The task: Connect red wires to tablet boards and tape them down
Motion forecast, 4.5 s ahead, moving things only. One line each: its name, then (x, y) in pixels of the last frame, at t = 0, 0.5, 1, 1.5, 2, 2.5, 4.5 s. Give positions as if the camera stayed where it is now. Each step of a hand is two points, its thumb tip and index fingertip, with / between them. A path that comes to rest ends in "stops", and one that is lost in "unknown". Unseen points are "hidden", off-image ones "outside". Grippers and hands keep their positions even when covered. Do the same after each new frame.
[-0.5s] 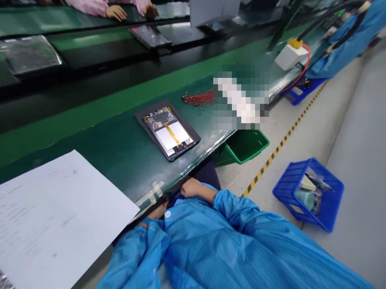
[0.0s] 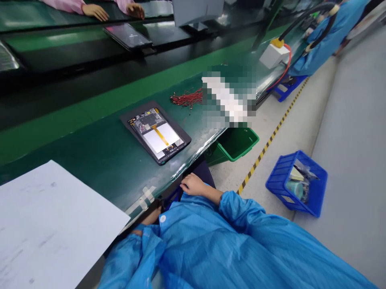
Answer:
white paper sheet with handwriting: (48, 229) (48, 229) (48, 229) (48, 229) (48, 229) (51, 234) (28, 245)
right hand: (180, 187)/(184, 189) (194, 158)/(194, 160) (192, 113)/(191, 115) (187, 114)/(192, 117) (147, 163)/(154, 161) (107, 219)/(121, 209) (72, 190)/(84, 187)

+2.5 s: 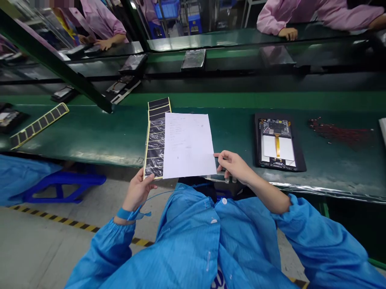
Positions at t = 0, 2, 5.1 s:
yellow-edged sheet of black tape strips: (157, 139) (159, 131) (159, 131)
left hand: (157, 175)/(153, 167) (151, 181)/(150, 189) unknown
right hand: (215, 162)/(222, 164) (212, 133)/(219, 136) (298, 134)/(304, 140)

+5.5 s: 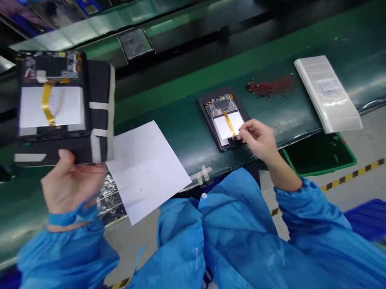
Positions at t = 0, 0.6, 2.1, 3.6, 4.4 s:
open tablet on black pad with white tape: (60, 108) (185, 145) (183, 142) stops
left hand: (59, 146)/(72, 134) (194, 166)/(193, 162) (196, 179)/(173, 156) (195, 172)/(198, 165) (191, 164)/(193, 160)
right hand: (238, 131)/(241, 134) (230, 164)/(232, 167) (212, 154)/(212, 157) (202, 155)/(203, 158) (203, 154)/(203, 157)

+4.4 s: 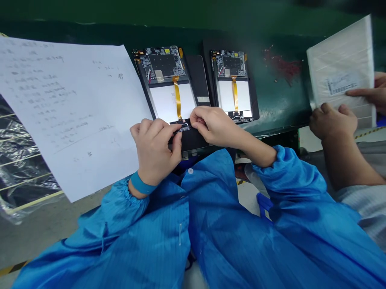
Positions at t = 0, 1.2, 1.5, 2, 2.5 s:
left hand: (180, 134)/(181, 129) (190, 135)/(192, 132) (183, 139)/(192, 131) (184, 135)/(190, 128) (174, 145)/(162, 114)
right hand: (197, 124)/(196, 128) (201, 124)/(195, 124) (204, 122)/(198, 120) (205, 96)/(209, 100) (234, 82)/(225, 80)

